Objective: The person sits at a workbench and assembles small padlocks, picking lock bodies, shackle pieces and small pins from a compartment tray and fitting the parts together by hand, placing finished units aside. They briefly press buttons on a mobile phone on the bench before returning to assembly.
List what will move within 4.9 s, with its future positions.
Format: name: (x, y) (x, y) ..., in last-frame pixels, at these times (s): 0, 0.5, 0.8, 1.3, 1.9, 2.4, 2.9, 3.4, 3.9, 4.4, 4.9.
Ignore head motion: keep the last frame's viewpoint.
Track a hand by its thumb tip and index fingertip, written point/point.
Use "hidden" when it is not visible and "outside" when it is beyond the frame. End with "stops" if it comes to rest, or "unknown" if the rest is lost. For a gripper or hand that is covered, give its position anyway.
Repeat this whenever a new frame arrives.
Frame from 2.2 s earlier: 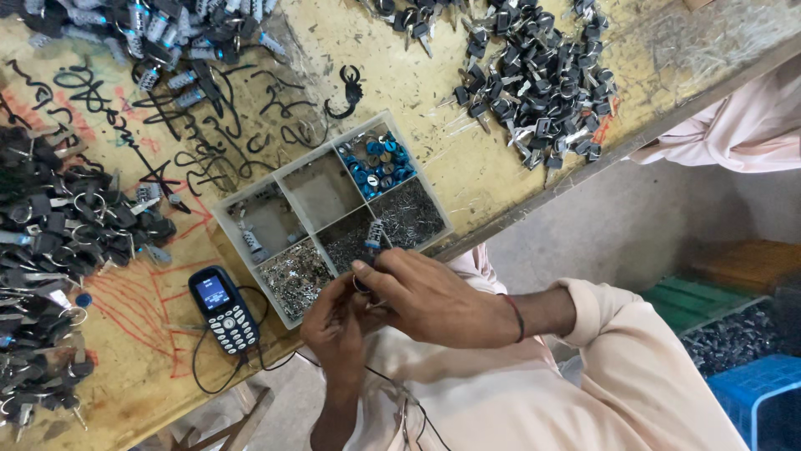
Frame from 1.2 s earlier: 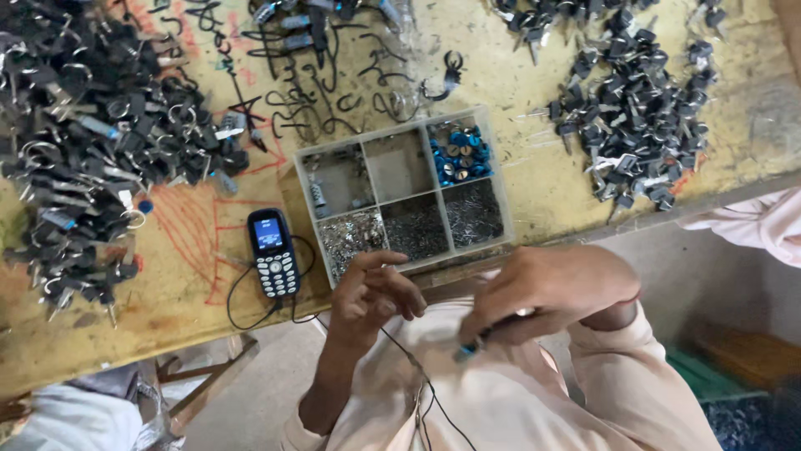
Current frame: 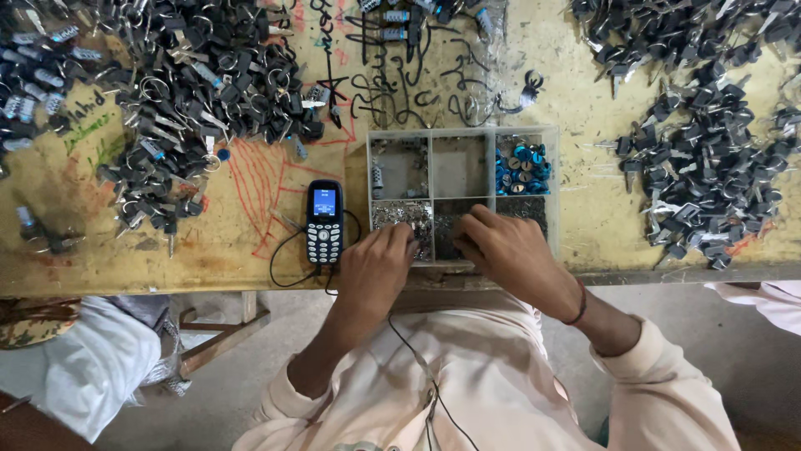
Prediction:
small metal lock insert: hidden hidden (392, 257) (409, 255) (430, 253) (411, 272) (419, 270) (419, 272) (419, 273) (435, 254) (432, 259)
left hand: (412, 245)/(404, 242) (405, 245)/(401, 237) (414, 247)/(407, 237) (420, 252)/(420, 241) (421, 259)/(420, 245) (411, 258)/(412, 250) (417, 260)/(417, 252) (417, 262)/(416, 254) (417, 263)/(417, 253) (421, 256)/(421, 248) (414, 260)/(415, 254)
right hand: (459, 245)/(467, 235) (461, 242)/(459, 234) (463, 244)/(464, 234) (451, 251)/(455, 235) (446, 261)/(440, 257) (484, 260)/(491, 245) (499, 249)/(504, 227) (505, 243)/(512, 222) (516, 246)/(514, 236) (459, 271)/(464, 252) (454, 274)/(455, 266)

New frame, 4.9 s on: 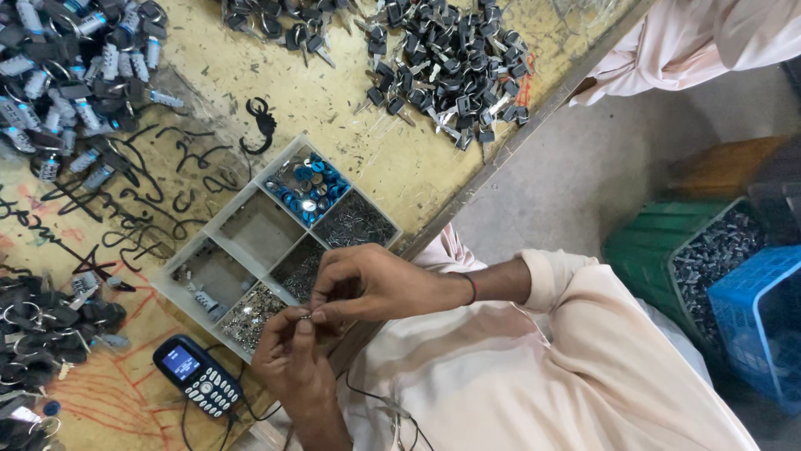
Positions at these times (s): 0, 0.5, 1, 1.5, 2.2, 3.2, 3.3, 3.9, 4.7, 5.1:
grey lock cylinder: hidden hidden hidden hidden hidden (221, 250) (280, 249) (327, 275) (323, 287) (324, 287)
small metal lock insert: (308, 314) (309, 319) (306, 322) (303, 326) (314, 327) (318, 321) (311, 322) (329, 286) hidden hidden
left hand: (303, 322)/(302, 315) (308, 325)/(301, 317) (305, 325)/(300, 319) (310, 329)/(311, 325) (307, 327)/(305, 322) (313, 323)/(313, 316) (306, 325)/(307, 317) (327, 289)/(329, 291) (323, 291)/(322, 292) (327, 294)/(316, 286)
right hand: (321, 322)/(322, 309) (319, 321)/(321, 312) (319, 324)/(320, 312) (332, 340)/(307, 330) (250, 261)/(244, 256) (237, 260)/(213, 242) (308, 274)/(261, 271) (342, 271)/(307, 262) (350, 275)/(320, 280) (312, 174)/(311, 169)

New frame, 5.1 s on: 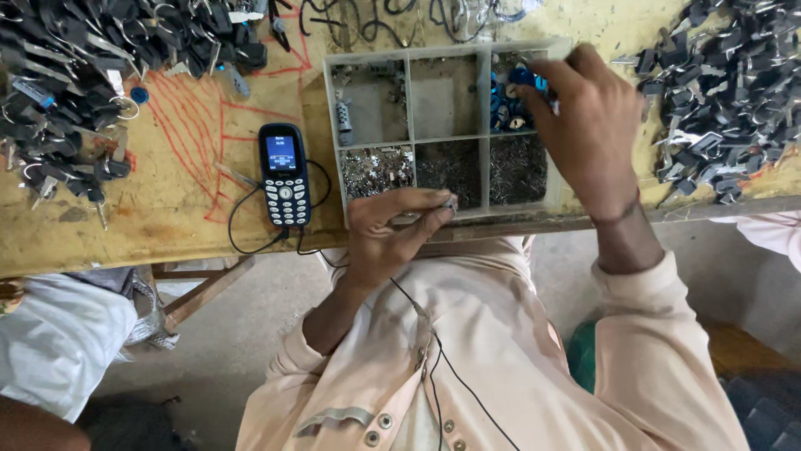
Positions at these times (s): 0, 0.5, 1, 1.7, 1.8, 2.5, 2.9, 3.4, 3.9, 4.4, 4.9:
grey lock cylinder: (448, 203) (460, 207) (443, 230) (448, 192) (443, 192) (409, 199) (418, 202) (432, 205) (431, 205) (428, 214) (438, 234)
blue lock cap: (521, 76) (473, 205) (453, 230) (458, 191) (454, 191) (420, 201) (428, 204) (443, 206) (442, 206) (439, 216) (481, 200)
black-headed keys on a ring: hidden hidden hidden hidden hidden hidden hidden (678, 19) (690, 20) (494, 218) (535, 197)
left hand: (444, 211)/(442, 197) (446, 234)/(460, 214) (451, 236)/(458, 215) (456, 205)/(459, 182) (454, 204)/(456, 181) (430, 211)/(431, 194) (438, 214)/(438, 197) (451, 218)/(452, 198) (452, 219)/(453, 198) (436, 226)/(449, 207) (423, 235)/(435, 224)
right hand: (523, 93)/(529, 87) (486, 205)/(479, 197) (485, 235)/(473, 196) (739, 80)/(723, 82) outside/(798, 63) (692, 79)/(696, 82) (769, 32)/(756, 41) (647, 14)/outside (763, 8)/(739, 34) (527, 231)/(518, 195) (489, 278)/(477, 221)

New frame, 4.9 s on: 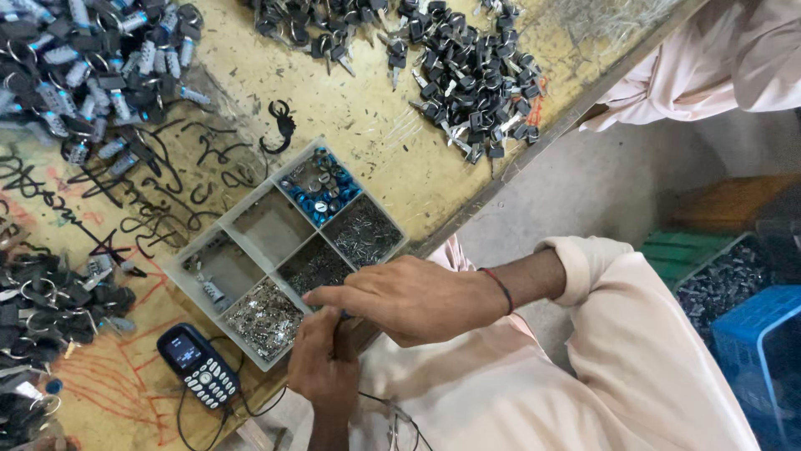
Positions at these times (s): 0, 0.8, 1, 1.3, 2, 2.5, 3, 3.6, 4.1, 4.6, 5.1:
grey lock cylinder: (342, 314) (386, 220) (397, 198) stops
blue lock cap: (362, 263) (393, 207) (401, 193) stops
black-headed keys on a ring: (388, 235) (417, 181) (424, 168) stops
small metal lock insert: hidden hidden hidden hidden hidden hidden (322, 292) (326, 290) (333, 297) (337, 287) (334, 279)
left hand: (338, 322)/(334, 309) (283, 334)/(268, 327) (285, 326)/(276, 322) (287, 321)/(276, 322) (286, 324)/(273, 326) (281, 328)/(274, 321) (324, 305)/(316, 293) (323, 301)/(316, 292) (331, 306)/(329, 295) (335, 293)/(336, 284) (328, 287)/(334, 277)
right hand: (379, 325)/(313, 299) (380, 174)/(382, 143) (326, 289)/(325, 274) (331, 286)/(320, 275) (317, 292)/(317, 278) (323, 285)/(318, 273) (325, 292)/(329, 287) (331, 288)/(330, 286) (339, 294)/(325, 272) (370, 232)/(371, 221) (343, 280)/(339, 266)

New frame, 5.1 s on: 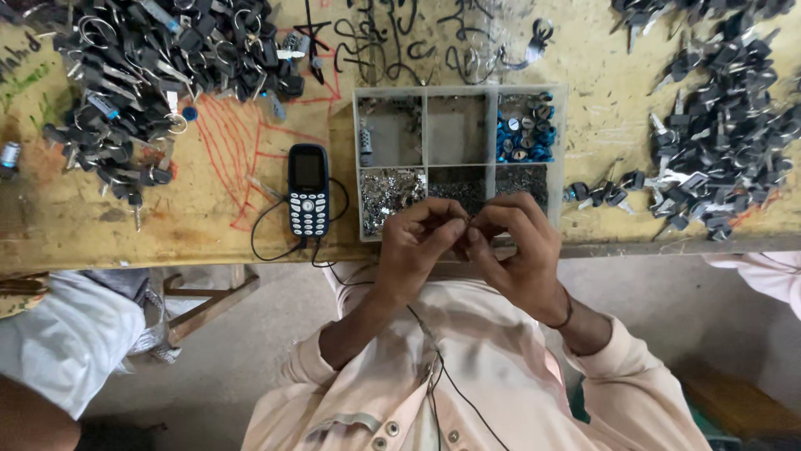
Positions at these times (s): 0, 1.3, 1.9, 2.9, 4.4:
grey lock cylinder: (365, 142) (392, 141) (459, 223) (467, 229) (476, 227)
small metal lock insert: (468, 222) (456, 237) (454, 232) hidden hidden
left hand: (457, 224)/(463, 219) (448, 243)/(454, 236) (450, 239)/(443, 239) (455, 231)/(461, 221) (458, 256)/(477, 234)
right hand: (476, 229)/(487, 216) (390, 146)/(388, 132) (466, 231)/(457, 204) (471, 245)/(470, 218) (524, 203)/(517, 190)

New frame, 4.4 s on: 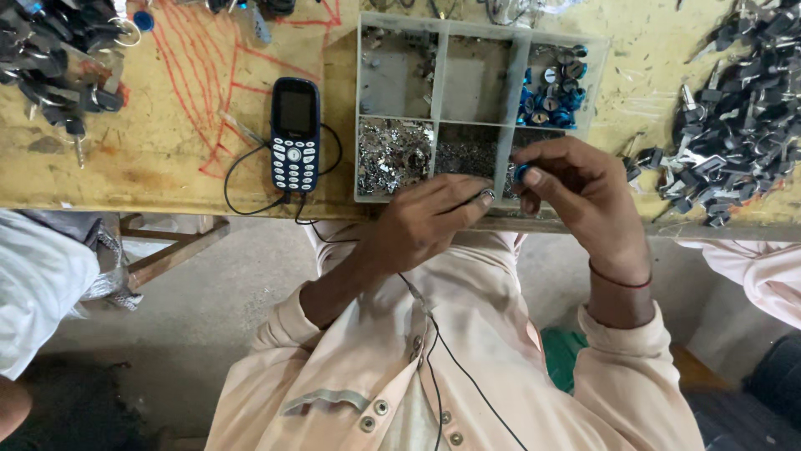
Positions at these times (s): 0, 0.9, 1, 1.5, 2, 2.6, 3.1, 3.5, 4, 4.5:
grey lock cylinder: (484, 195) (474, 187) (474, 188) (451, 186) (452, 189) (477, 210) (495, 229) (483, 229) (468, 228) (452, 201)
blue lock cap: (522, 173) (594, 111) (596, 143) hidden hidden (592, 200) (502, 231) (491, 231) (476, 231) (458, 202)
left hand: (459, 225)/(484, 203) (459, 204)/(474, 192) (460, 204)/(473, 192) (447, 201)/(451, 191) (448, 203)/(451, 195) (465, 221)/(480, 213) (478, 246)/(485, 237) (484, 268)/(513, 239) (465, 230)/(483, 215) (457, 205)/(459, 191)
right hand: (538, 172)/(531, 157) (611, 98)/(600, 102) (613, 129)/(602, 131) (563, 165)/(556, 148) (599, 191)/(582, 169) (587, 207)/(586, 186) (514, 237)/(512, 226) (508, 262)/(524, 220) (605, 204)/(610, 194) (578, 194)/(585, 178)

